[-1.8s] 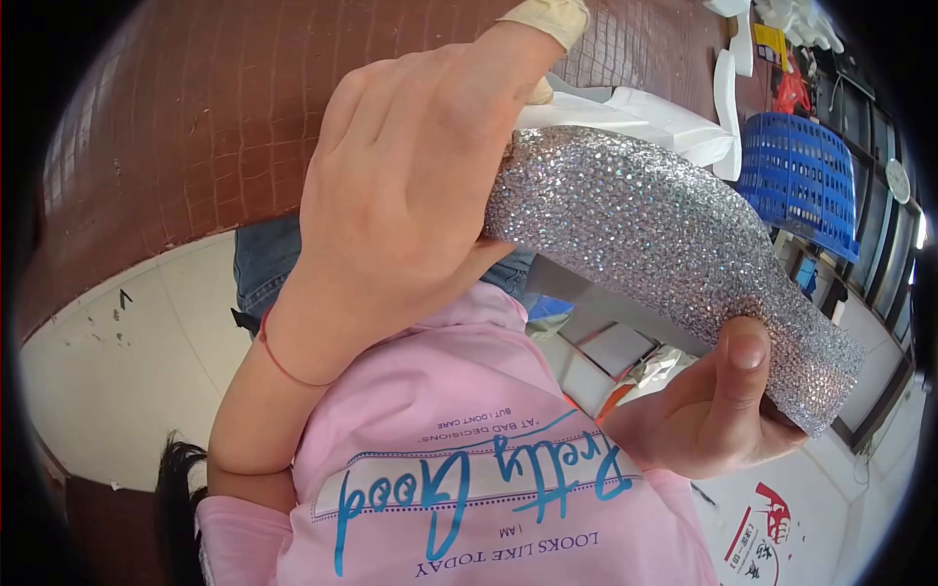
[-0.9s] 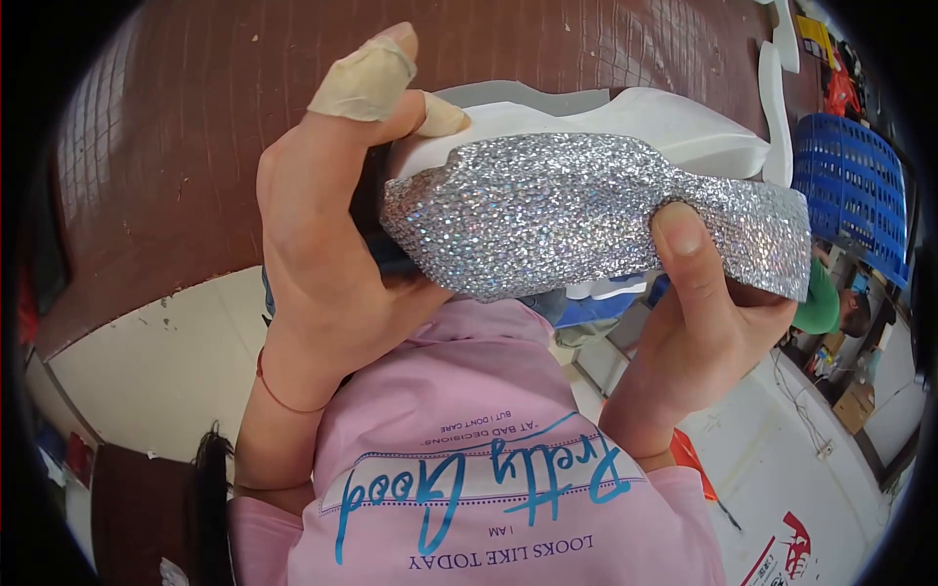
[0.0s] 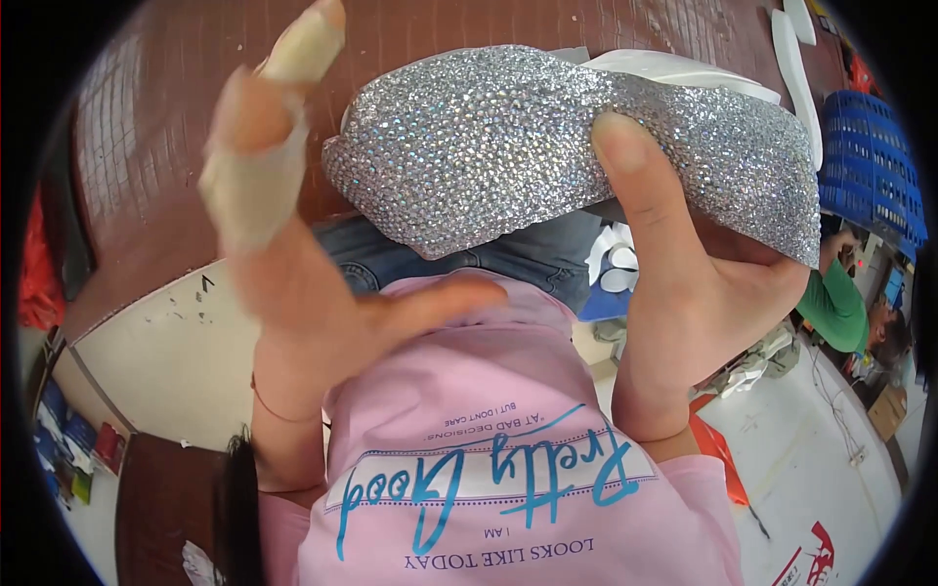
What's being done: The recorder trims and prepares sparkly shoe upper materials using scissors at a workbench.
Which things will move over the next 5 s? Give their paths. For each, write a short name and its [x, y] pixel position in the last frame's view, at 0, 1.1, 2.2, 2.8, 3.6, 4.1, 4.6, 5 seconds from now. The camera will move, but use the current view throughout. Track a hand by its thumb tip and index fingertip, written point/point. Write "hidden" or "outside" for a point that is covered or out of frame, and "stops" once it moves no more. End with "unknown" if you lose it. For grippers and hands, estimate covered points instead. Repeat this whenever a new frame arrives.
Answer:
silver rhinestone fabric strip: [564, 144] [652, 93] [603, 171] [617, 93] [589, 162] [577, 78] [611, 96] [603, 99]
white wedge shoe sole: [638, 67] [698, 32] [641, 75] [633, 37] [606, 74] [591, 14] [617, 33] [591, 32]
left hand: [458, 206]/[365, 72] [516, 135]/outside [499, 172]/outside [505, 136]/outside [437, 130]/outside [450, 106]/outside [524, 158]/[534, 9] [525, 163]/[558, 13]
right hand: [611, 148]/[667, 114] [664, 112]/[719, 70] [623, 200]/[671, 145] [627, 134]/[697, 57] [663, 186]/[737, 106] [615, 75]/[683, 21] [637, 88]/[723, 37] [623, 94]/[695, 34]

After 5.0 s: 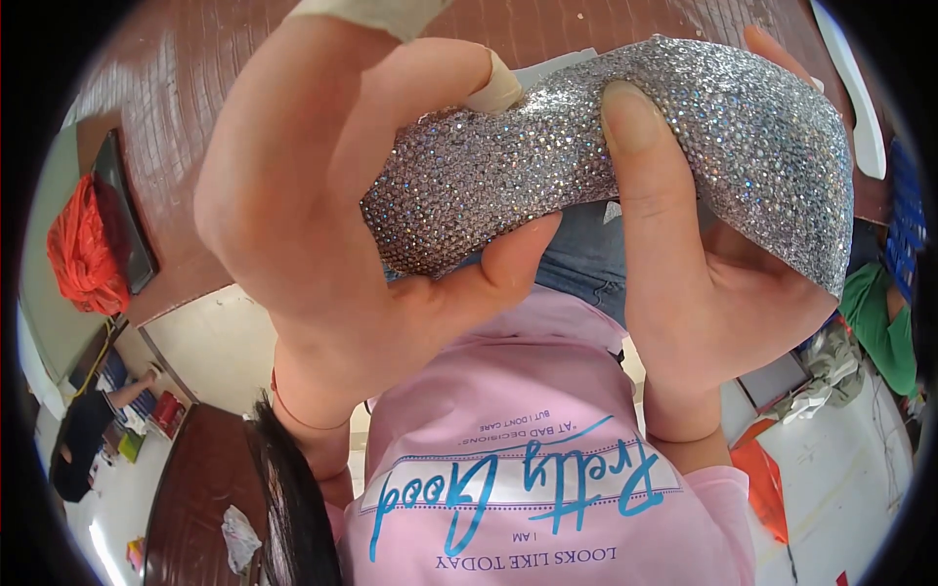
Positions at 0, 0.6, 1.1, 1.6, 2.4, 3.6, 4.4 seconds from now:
silver rhinestone fabric strip: [586, 144] [590, 146] [599, 153] [627, 144] [552, 143] [682, 136] [682, 127]
white wedge shoe sole: [564, 63] [608, 63] [648, 65] [660, 57] [389, 119] [538, 21] [514, 26]
left hand: [517, 215]/[504, 57] [533, 237]/[468, 40] [510, 180]/outside [500, 162]/outside [387, 334]/[273, 52] unknown
right hand: [624, 129]/[695, 41] [637, 133]/[685, 81] [651, 119]/[721, 66] [679, 134]/[774, 66] [794, 107]/[789, 72] unknown

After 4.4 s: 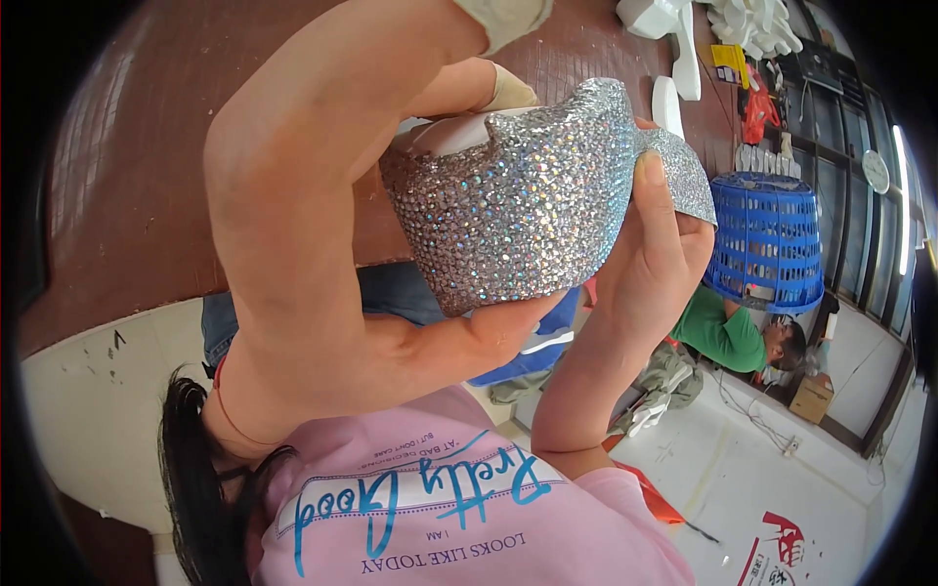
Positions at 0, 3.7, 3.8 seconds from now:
silver rhinestone fabric strip: [535, 205] [705, 289] [702, 282]
white wedge shoe sole: [454, 136] [628, 238] [622, 233]
left hand: [496, 269]/[532, 28] [595, 288]/[744, 213] [589, 286]/[738, 209]
right hand: [659, 166]/[652, 135] [769, 294]/[775, 269] [765, 283]/[771, 258]

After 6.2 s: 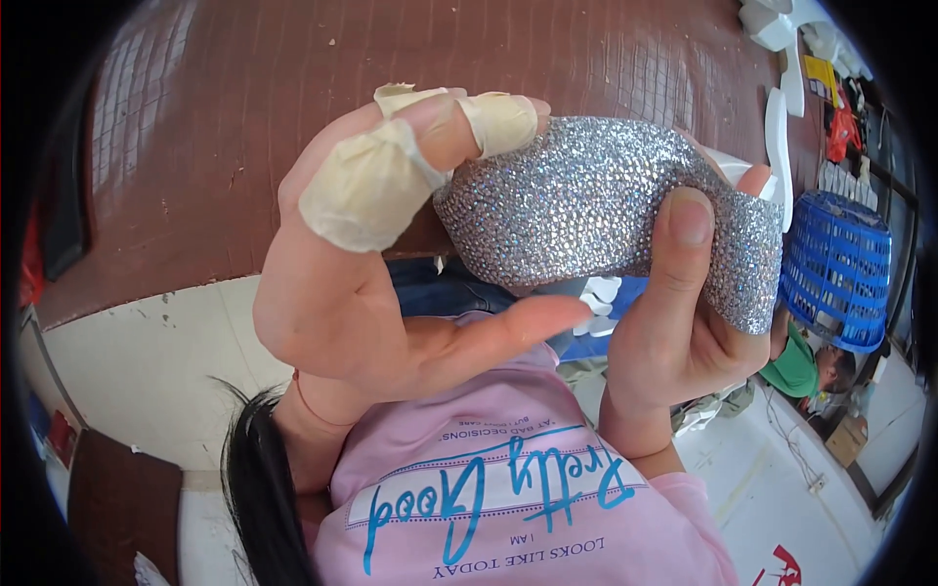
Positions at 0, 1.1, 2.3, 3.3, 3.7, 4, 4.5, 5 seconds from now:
silver rhinestone fabric strip: [601, 198] [610, 206] [643, 204] [655, 211] [670, 213] [696, 222] [686, 219] [673, 210]
white wedge shoe sole: [725, 161] [724, 166] [751, 185] [714, 171] [723, 177] [746, 184] [733, 178] [722, 166]
left hand: [545, 284]/[478, 54] [557, 259]/[559, 95] [538, 255]/[601, 62] [537, 236]/[626, 61] [586, 234]/[658, 63] [649, 199]/[617, 14] [621, 170]/[590, 8] [628, 157]/[587, 13]
right hand: [675, 210]/[696, 159] [655, 202]/[666, 151] [683, 211]/[736, 151] [698, 213]/[785, 166] [713, 214]/[778, 183] [721, 215]/[813, 189] [705, 204]/[797, 186] [692, 191]/[769, 175]

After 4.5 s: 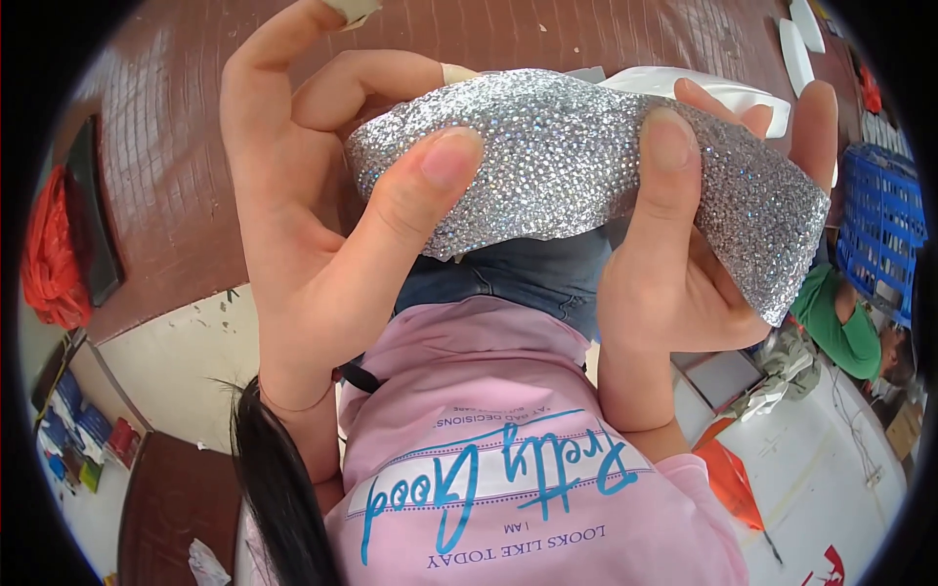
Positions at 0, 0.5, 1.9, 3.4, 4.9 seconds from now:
silver rhinestone fabric strip: [579, 158] [576, 152] [583, 142] [596, 156] [686, 212]
white wedge shoe sole: [638, 82] [633, 75] [652, 78] [651, 94] [691, 139]
left hand: [444, 128]/outside [468, 108]/outside [513, 238]/outside [506, 225]/[459, 39] [507, 234]/[592, 165]
right hand: [637, 135]/[769, 77] [622, 124]/[727, 74] [636, 107]/[775, 60] [625, 199]/[798, 103] [683, 248]/[869, 185]

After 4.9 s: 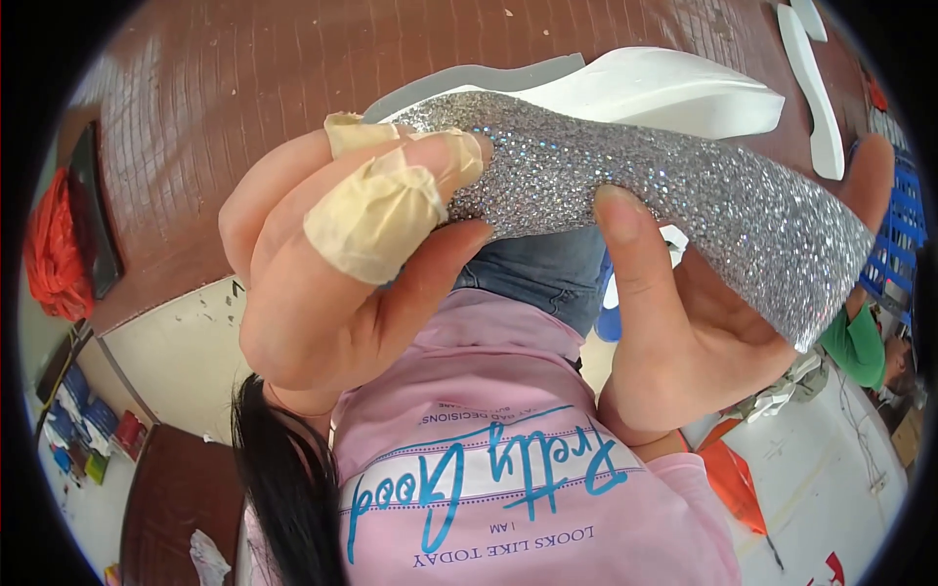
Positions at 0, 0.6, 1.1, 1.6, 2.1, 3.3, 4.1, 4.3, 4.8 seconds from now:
silver rhinestone fabric strip: [601, 168] [606, 139] [627, 141] [567, 139] [620, 153] [611, 138] [590, 133] [588, 127] [602, 126]
white wedge shoe sole: [608, 91] [637, 72] [664, 74] [573, 74] [615, 86] [619, 75] [619, 62] [623, 58] [643, 64]
left hand: [435, 214]/[443, 124] [465, 209]/[470, 63] [504, 200]/[494, 25] [487, 214]/outside [484, 190]/[416, 8] [436, 165]/[425, 99] [433, 160]/[431, 43] [479, 168]/[451, 4] [527, 181]/outside
right hand: [611, 213]/[856, 137] [595, 217]/[813, 137] [662, 199]/[785, 113] [656, 190]/[786, 109] [660, 170]/[787, 108] [682, 156]/[773, 121] [681, 121]/[754, 81] [685, 103]/[760, 75] [685, 109]/[762, 83]

